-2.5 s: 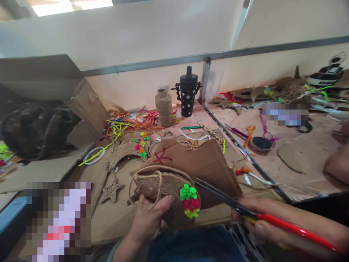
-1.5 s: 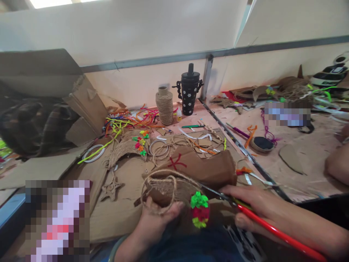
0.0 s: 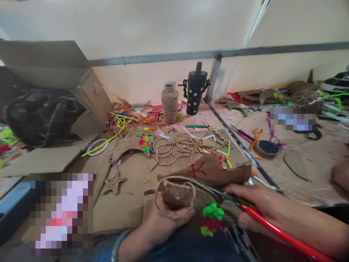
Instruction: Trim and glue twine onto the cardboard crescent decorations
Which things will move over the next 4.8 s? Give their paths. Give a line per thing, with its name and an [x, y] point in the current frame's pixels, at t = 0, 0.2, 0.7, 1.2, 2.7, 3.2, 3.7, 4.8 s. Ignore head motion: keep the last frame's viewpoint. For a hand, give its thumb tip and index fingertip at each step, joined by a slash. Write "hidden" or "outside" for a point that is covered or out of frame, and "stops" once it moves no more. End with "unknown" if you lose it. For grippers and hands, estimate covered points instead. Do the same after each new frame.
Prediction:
twine-covered cardboard crescent with flowers: [190, 202] [191, 203] [194, 209] [195, 208] [195, 209] [199, 211] [200, 212] [167, 183]
red and yellow handled scissors: [237, 202] [238, 202] [244, 205] [250, 201] [244, 203] [239, 202] [234, 201] [207, 154]
cardboard piece with red marking: [217, 172] [216, 174] [220, 177] [222, 175] [217, 176] [216, 179] [214, 177] [203, 144]
left hand: [195, 209]/[187, 193] [197, 211]/[190, 197] [197, 215]/[193, 197] [201, 216]/[196, 201] [200, 219]/[192, 193] [207, 234]/[200, 201] [204, 228]/[203, 201] [171, 186]/[166, 182]
right hand: [231, 216]/[220, 202] [229, 218]/[224, 207] [234, 225]/[228, 208] [243, 219]/[237, 205] [232, 213]/[234, 209] [231, 215]/[225, 207] [221, 214]/[210, 195] [212, 159]/[207, 152]

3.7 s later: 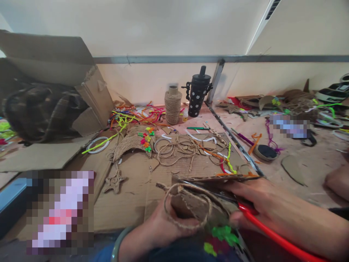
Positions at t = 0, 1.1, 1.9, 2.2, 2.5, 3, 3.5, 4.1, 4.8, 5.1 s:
twine-covered cardboard crescent with flowers: [203, 213] [170, 183] [170, 180] [163, 176] [160, 175] [178, 168] [183, 181] [191, 191] [190, 181] [189, 184]
red and yellow handled scissors: [237, 202] [209, 156] [211, 157] stops
cardboard piece with red marking: [218, 178] [205, 146] [209, 146] stops
left hand: [208, 228]/[206, 202] [175, 186]/[170, 182] [174, 183]/[168, 174] [172, 178]/[165, 174] [168, 177]/[163, 174] [189, 198]/[186, 184] [190, 211]/[184, 158] [191, 201]/[203, 182] [191, 184]/[188, 179] [172, 177]/[189, 172]
right hand: [224, 214]/[213, 196] [213, 161]/[208, 154] [195, 204]/[186, 180] [186, 198]/[181, 186] [184, 193]/[179, 188] [205, 179]/[198, 172] [214, 177]/[201, 178] [216, 180]/[203, 182] [212, 171]/[204, 165] [217, 171]/[211, 167]

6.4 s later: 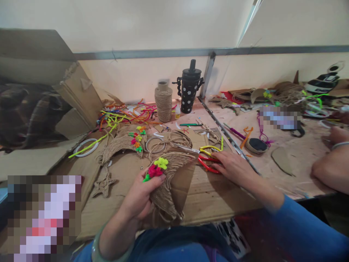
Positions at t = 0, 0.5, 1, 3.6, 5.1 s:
twine-covered cardboard crescent with flowers: [164, 177] [163, 175] [159, 175] [177, 194] [183, 209]
red and yellow handled scissors: [200, 153] [200, 154] [222, 144] [252, 200] [255, 212]
left hand: [168, 176]/[165, 168] [166, 175]/[164, 167] [162, 175]/[159, 168] [172, 203]/[168, 198] [177, 222]/[179, 215]
right hand: [215, 162]/[211, 159] [210, 166]/[203, 155] [220, 156]/[215, 151] [256, 214]/[236, 201] [269, 224]/[241, 215]

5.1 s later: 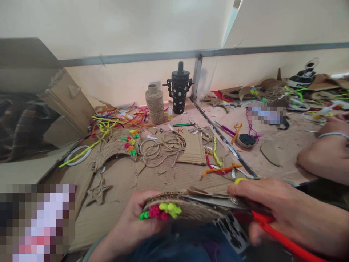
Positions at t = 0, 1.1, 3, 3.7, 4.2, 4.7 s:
twine-covered cardboard crescent with flowers: [176, 208] [182, 213] [187, 218] [186, 209] [184, 182] [165, 167]
red and yellow handled scissors: [243, 204] [246, 207] [261, 197] [210, 199] [219, 174] [212, 171]
left hand: [169, 221]/[172, 214] [172, 227]/[177, 219] [180, 233]/[183, 231] [187, 216]/[184, 215] [159, 219]/[151, 194] [154, 172]/[159, 158]
right hand: [256, 214]/[230, 208] [258, 223]/[246, 220] [245, 216]/[237, 188] [210, 208]/[196, 199] [210, 181]/[203, 165] [192, 172]/[199, 161]

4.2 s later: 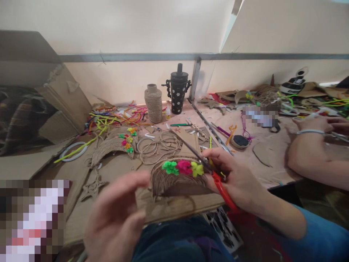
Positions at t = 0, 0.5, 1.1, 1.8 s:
twine-covered cardboard crescent with flowers: [179, 177] [162, 162] [149, 169] [159, 179]
red and yellow handled scissors: [212, 170] [205, 166] [190, 182] [197, 178]
left hand: [154, 207]/[148, 185] [151, 166]/[156, 154] [140, 165]/[141, 159] [153, 180]/[154, 168]
right hand: [204, 176]/[197, 161] [187, 168]/[194, 157] [177, 182]/[181, 168] [184, 178]/[185, 164]

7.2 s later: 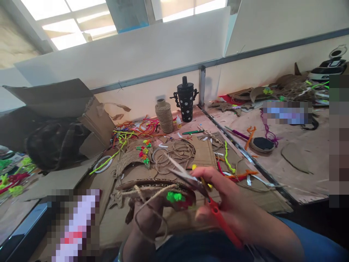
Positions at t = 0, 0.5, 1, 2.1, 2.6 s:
twine-covered cardboard crescent with flowers: [158, 194] [150, 194] hidden hidden [159, 206]
red and yellow handled scissors: [206, 191] [210, 199] [215, 207] [216, 202] hidden
left hand: [169, 188]/[170, 189] [157, 192]/[154, 190] unknown
right hand: [194, 209]/[189, 184] [206, 219]/[200, 199] [211, 226]/[199, 208] [220, 222]/[208, 206] unknown

